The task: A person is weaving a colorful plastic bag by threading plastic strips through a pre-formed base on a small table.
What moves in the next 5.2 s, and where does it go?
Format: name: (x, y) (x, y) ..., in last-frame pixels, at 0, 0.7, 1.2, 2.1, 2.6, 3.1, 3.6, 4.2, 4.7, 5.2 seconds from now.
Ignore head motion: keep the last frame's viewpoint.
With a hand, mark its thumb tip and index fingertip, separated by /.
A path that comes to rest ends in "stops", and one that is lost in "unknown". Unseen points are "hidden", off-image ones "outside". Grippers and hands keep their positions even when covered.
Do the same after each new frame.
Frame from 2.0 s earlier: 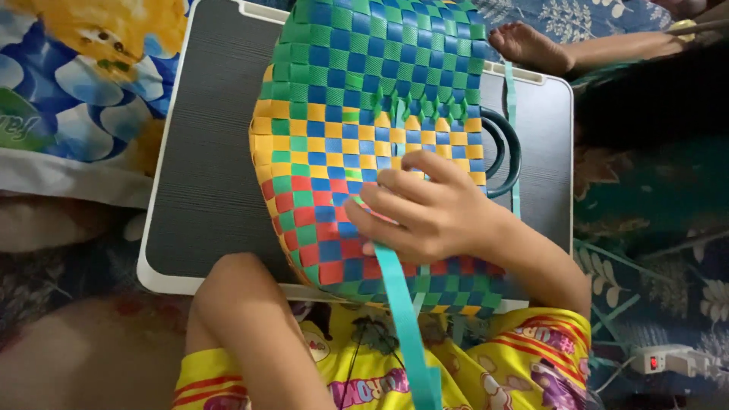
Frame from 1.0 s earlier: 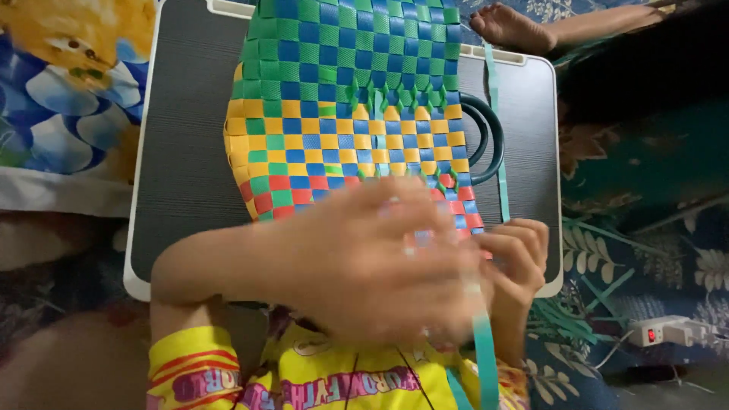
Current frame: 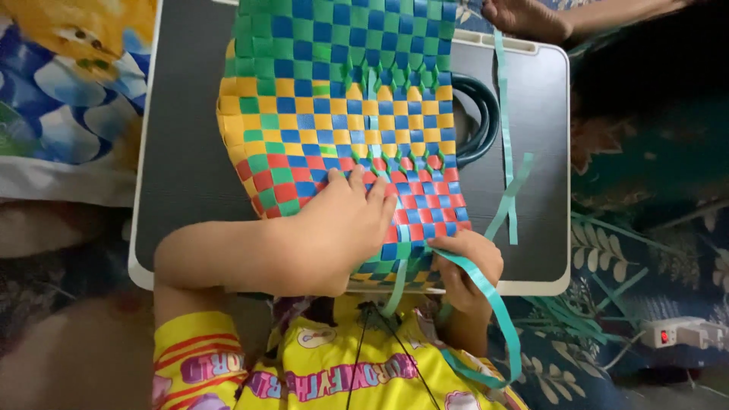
multicolored woven plastic bag: (345, 137) (342, 123) (346, 125) (349, 134) (348, 127) (347, 124) stops
long teal plastic strip: (511, 339) (498, 335) (502, 330) (496, 333) (488, 344) (514, 346) (513, 351) (513, 348) (515, 344) (518, 341)
right hand: (451, 259)/(433, 248) (434, 289)/(423, 266) (438, 283)/(425, 269) (439, 281)/(428, 274) (431, 280)/(434, 276) (441, 276)/(428, 263) (441, 275)/(420, 259) (436, 274)/(426, 259) (438, 275)/(427, 258) (444, 259)/(432, 246)

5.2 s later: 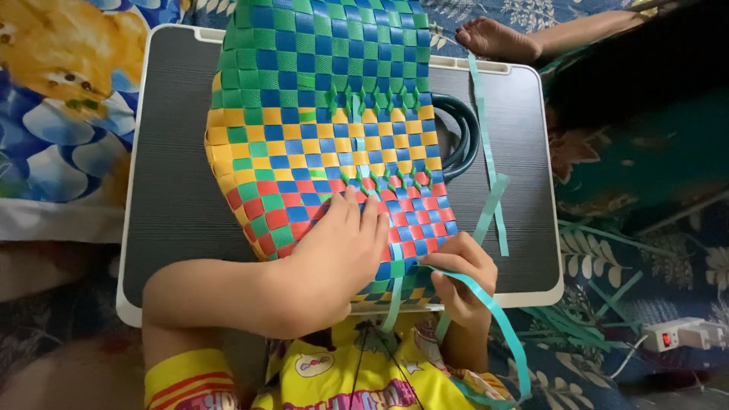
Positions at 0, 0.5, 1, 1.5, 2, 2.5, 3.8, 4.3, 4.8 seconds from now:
multicolored woven plastic bag: (330, 146) (331, 158) (333, 160) (331, 162) (331, 163) (332, 163) (339, 148) stops
long teal plastic strip: (516, 351) (522, 360) (504, 382) (506, 367) (499, 372) (512, 370) (504, 350) (559, 328) (550, 232)
left hand: (351, 298)/(387, 216) (351, 296)/(387, 214) (352, 297)/(388, 212) (355, 299)/(389, 216) (362, 292)/(389, 216) (358, 299)/(390, 215) (354, 306)/(390, 218) (360, 308)/(390, 218) (250, 37)/outside
right hand: (437, 273)/(425, 261) (435, 277)/(424, 273) (416, 286)/(419, 277) (419, 281)/(423, 275) (412, 287)/(417, 274) (415, 292)/(418, 281) (443, 293)/(424, 270) (504, 276)/(468, 264) (491, 207)/(488, 245)

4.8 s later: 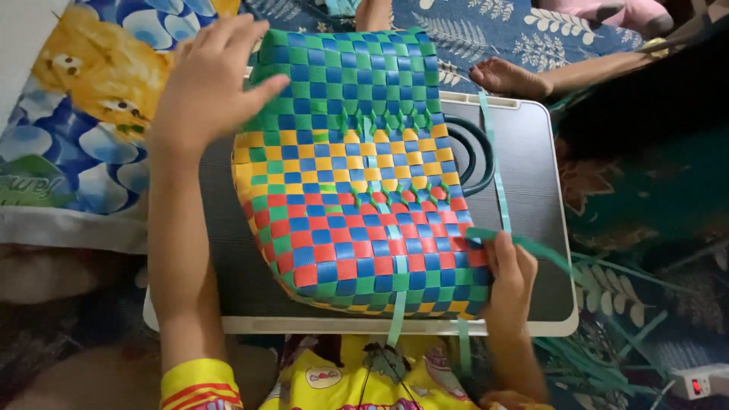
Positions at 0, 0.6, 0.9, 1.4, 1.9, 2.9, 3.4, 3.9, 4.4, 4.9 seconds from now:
multicolored woven plastic bag: (357, 177) (327, 125) (306, 128) (304, 135) (326, 172) (324, 170) (329, 176) (326, 188) (320, 194) (323, 194)
long teal plastic strip: (558, 260) (526, 271) (464, 252) (536, 224) (572, 214) (504, 278) (470, 230) (434, 156) stops
pale teal plastic strip: (384, 210) (384, 210) (384, 210) (384, 210) (384, 210) (384, 210) (384, 210) (366, 212) (357, 218) (362, 215)
left hand: (282, 79)/(262, 21) (214, 27)/(195, 55) (183, 9)/outside (226, 22)/outside (255, 59)/(254, 29) (260, 58)/(256, 31) (262, 70)/(259, 38) (272, 77)/(257, 56) (269, 77)/(267, 48) (277, 75)/(269, 50)
right hand: (499, 234)/(496, 270) (456, 137)/(451, 152) (386, 168)/(382, 156) (399, 168)/(385, 169) (442, 184)/(423, 173) (445, 207)/(442, 189) (409, 93)/(423, 118) (317, 126)/(306, 127) (307, 151)/(310, 130) (321, 133)/(323, 138)

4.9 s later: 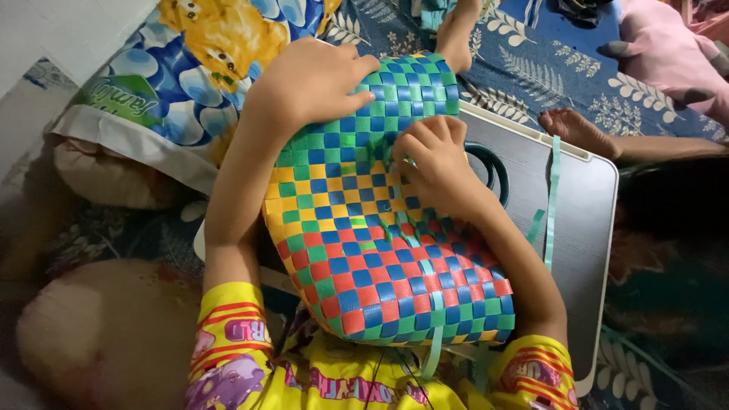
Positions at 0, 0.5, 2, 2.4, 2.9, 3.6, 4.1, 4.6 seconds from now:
multicolored woven plastic bag: (376, 207) (375, 213) (379, 227) stops
pale teal plastic strip: (412, 241) (406, 247) (411, 263) (406, 268) stops
left hand: (374, 92)/(373, 65) (376, 90)/(362, 70) (395, 103)/(385, 79) (397, 108)/(389, 84) (400, 111)/(392, 87) stops
right hand: (399, 156)/(401, 162) (396, 158)/(392, 172) (400, 186)/(406, 176) (391, 196)/(400, 175) (395, 200)/(398, 196) (393, 203)/(396, 194) (397, 202)/(406, 192) (395, 199)/(398, 205)

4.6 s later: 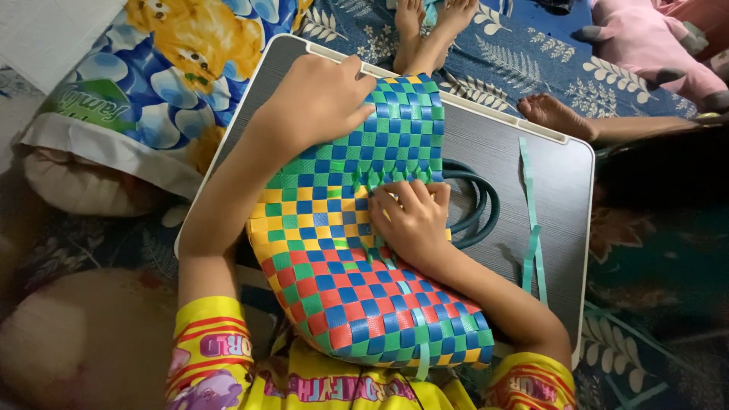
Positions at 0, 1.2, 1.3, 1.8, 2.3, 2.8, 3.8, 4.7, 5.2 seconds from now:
left hand: (376, 109)/(368, 82) (376, 108)/(368, 83) (376, 108)/(369, 83) (374, 108)/(371, 81) (374, 109)/(372, 81) (374, 109)/(371, 82) (379, 113)/(354, 92) (381, 138)/(365, 86) (382, 137)/(365, 87)
right hand: (374, 191)/(378, 197) (377, 188)/(380, 186) (380, 188)/(383, 193) (377, 195)/(377, 200) (373, 194)/(376, 201) (365, 196)/(375, 192) (386, 164)/(394, 166) (402, 159)/(407, 155) (389, 170)/(392, 155)

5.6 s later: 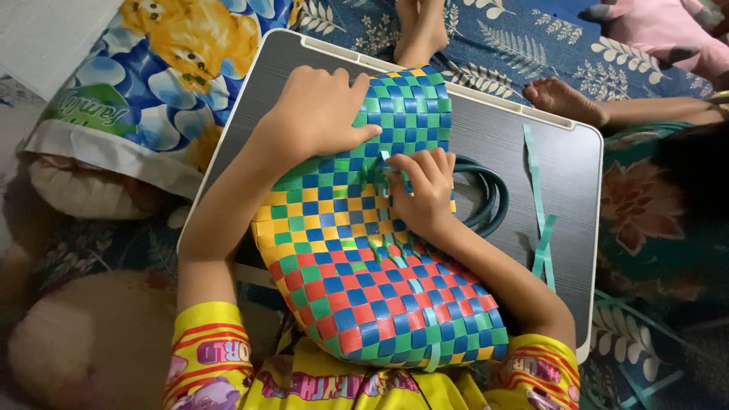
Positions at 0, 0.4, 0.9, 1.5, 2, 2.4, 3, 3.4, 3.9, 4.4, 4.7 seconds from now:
right hand: (394, 165)/(392, 163) (397, 165)/(392, 167) (384, 168)/(391, 162) (383, 157)/(388, 171) (381, 162)/(392, 161) (384, 164)/(393, 175) (381, 161)/(388, 174) (385, 154)/(393, 177) (379, 163)/(393, 175) (377, 169)/(385, 173) (378, 168)/(383, 178)

